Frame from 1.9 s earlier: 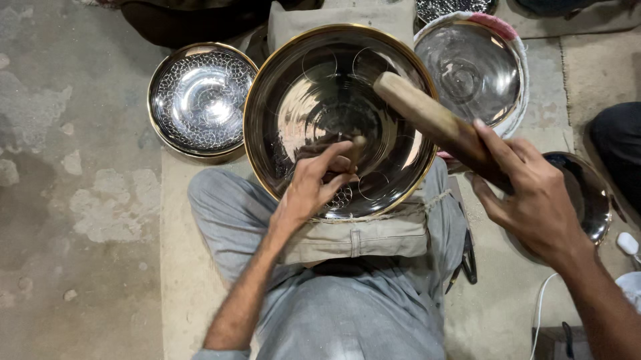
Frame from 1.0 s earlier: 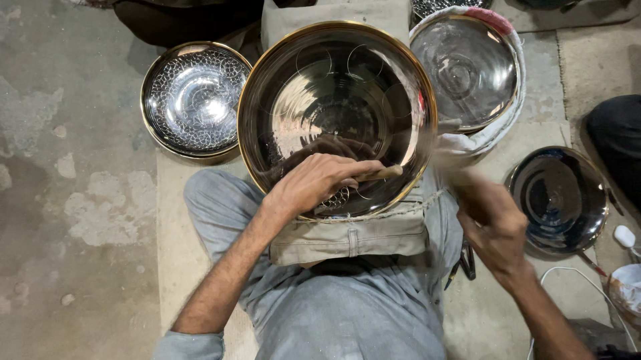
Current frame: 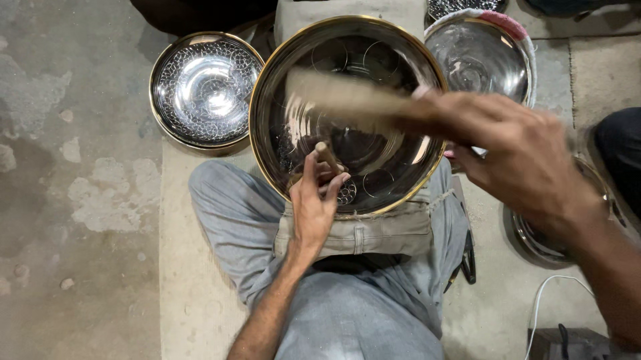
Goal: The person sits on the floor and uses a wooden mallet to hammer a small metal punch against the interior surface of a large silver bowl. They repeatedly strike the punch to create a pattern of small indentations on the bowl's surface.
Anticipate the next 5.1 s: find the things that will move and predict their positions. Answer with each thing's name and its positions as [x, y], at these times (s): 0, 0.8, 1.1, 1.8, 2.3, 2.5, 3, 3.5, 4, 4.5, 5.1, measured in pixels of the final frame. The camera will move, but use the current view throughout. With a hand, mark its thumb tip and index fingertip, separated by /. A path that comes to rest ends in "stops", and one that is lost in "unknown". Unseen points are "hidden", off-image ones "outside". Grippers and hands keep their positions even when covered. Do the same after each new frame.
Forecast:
long wooden mallet stick: [416, 113] [438, 125] [438, 123] [391, 120] [400, 106] [431, 119] [437, 121] [470, 148] [455, 197] [444, 208] [468, 210]
small metal punch: [330, 161] [321, 167] [321, 169] [322, 166] [328, 159] [332, 157] [341, 155] [363, 155] [384, 179] [384, 180] [380, 173]
left hand: [341, 175]/[323, 148] [339, 173]/[321, 161] [340, 172]/[322, 161] [344, 171]/[325, 161] [347, 169]/[332, 154] [348, 172]/[330, 150] [349, 173]/[331, 143] [357, 176]/[363, 139] [361, 185]/[387, 166] [359, 186]/[385, 167] [358, 186]/[381, 159]
right hand: [444, 147]/[428, 107] [452, 135]/[398, 113] [438, 129]/[386, 111] [433, 125]/[378, 95] [425, 123]/[396, 82] [444, 124]/[409, 100] [453, 141]/[437, 101] [468, 189]/[499, 160] [456, 237]/[477, 199] [452, 241]/[467, 205] [456, 231]/[477, 199]

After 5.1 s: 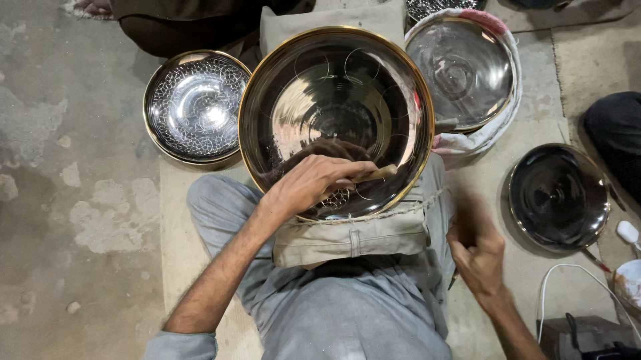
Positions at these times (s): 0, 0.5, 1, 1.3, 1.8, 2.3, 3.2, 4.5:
long wooden mallet stick: [464, 205] [444, 195] [435, 201] [443, 201] [479, 190] [442, 192] [445, 205] [459, 166]
small metal punch: [373, 175] [368, 170] [369, 172] [371, 174] [371, 173] [364, 166] [370, 175] [322, 143]
left hand: [352, 189]/[373, 161] [354, 188]/[372, 155] [351, 190]/[371, 157] [352, 192]/[373, 160] [353, 192]/[371, 159] [353, 188]/[365, 152] [351, 192]/[372, 160] [325, 171]/[316, 128]
right hand: [454, 227]/[471, 194] [461, 233]/[469, 188] [454, 237]/[457, 193] [463, 238]/[468, 193] [462, 220]/[499, 180] [466, 232]/[464, 182] [465, 245]/[471, 199] [432, 211]/[441, 184]

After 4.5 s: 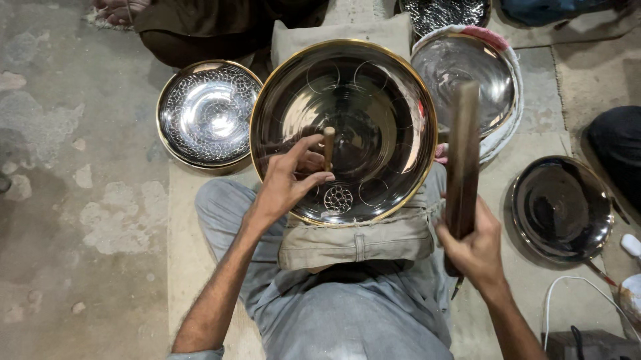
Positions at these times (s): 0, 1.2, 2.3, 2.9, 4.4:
long wooden mallet stick: [462, 175] [444, 191] [456, 159] [409, 154] [418, 240]
small metal punch: [329, 150] [370, 174] [357, 165] [336, 163] [373, 196]
left hand: [331, 177]/[323, 135] [349, 190]/[373, 162] [348, 184]/[354, 153] [344, 182]/[334, 150] [352, 188]/[382, 184]
right hand: [435, 219]/[444, 192] [438, 232]/[460, 198] [453, 201]/[476, 151] [446, 175]/[419, 138] [415, 281]/[431, 256]

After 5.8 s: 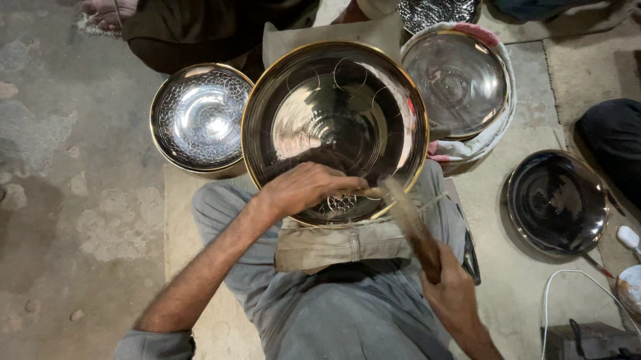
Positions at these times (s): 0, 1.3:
long wooden mallet stick: [414, 232] [393, 134]
small metal punch: [365, 192] [321, 164]
left hand: [340, 192]/[369, 179] [327, 186]/[315, 156]
right hand: [421, 271]/[434, 242] [430, 171]/[421, 118]

